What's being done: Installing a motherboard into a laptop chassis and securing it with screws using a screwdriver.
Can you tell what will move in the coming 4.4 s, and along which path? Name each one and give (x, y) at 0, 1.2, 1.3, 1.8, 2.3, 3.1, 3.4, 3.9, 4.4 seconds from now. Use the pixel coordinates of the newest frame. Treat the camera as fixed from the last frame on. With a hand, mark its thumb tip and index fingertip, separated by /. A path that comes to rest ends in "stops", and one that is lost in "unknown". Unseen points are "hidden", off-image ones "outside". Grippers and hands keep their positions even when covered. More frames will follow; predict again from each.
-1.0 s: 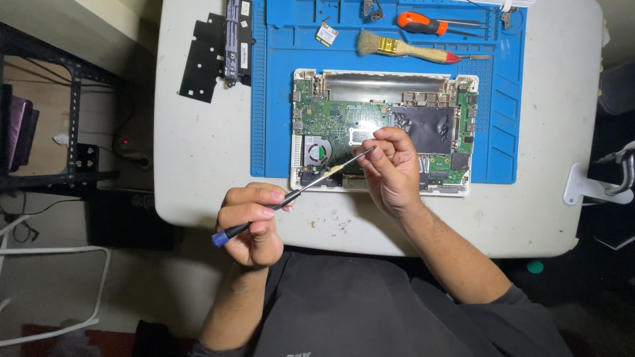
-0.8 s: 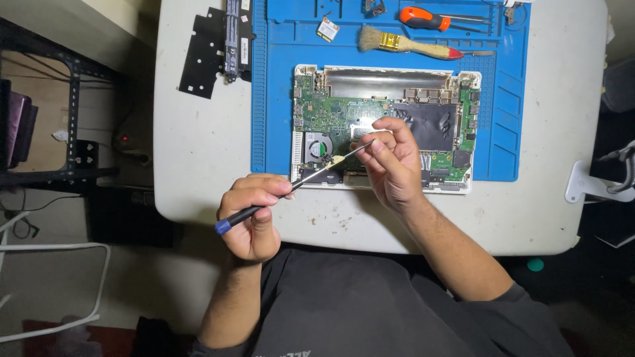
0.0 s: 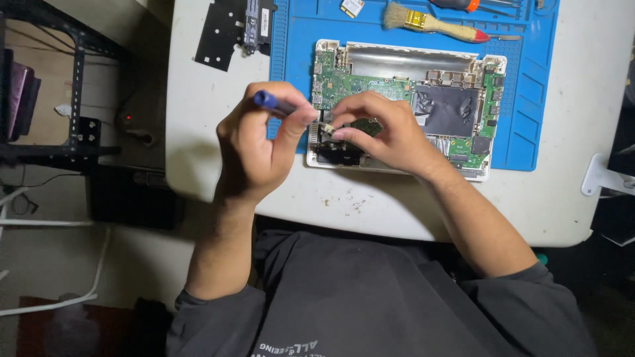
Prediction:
black precision screwdriver with blue cap: (292, 112) (368, 43) (369, 44) (371, 56) hidden hidden hidden (366, 75) (325, 73)
left hand: (312, 106)/(302, 103) (384, 55)/(361, 57) (384, 54)/(361, 59) (384, 65)/(368, 61) (377, 81)/(390, 65) (383, 84)/(380, 67) (376, 90)/(375, 80) (370, 87)/(364, 60) (309, 66)/(275, 42)
right hand: (331, 134)/(331, 118) (348, 103)/(364, 83) (349, 103)/(365, 83) (348, 107)/(365, 79) (374, 98)/(367, 82) (358, 93)/(371, 97) (355, 98)/(349, 87) (379, 88)/(375, 73) (370, 109)/(369, 100)

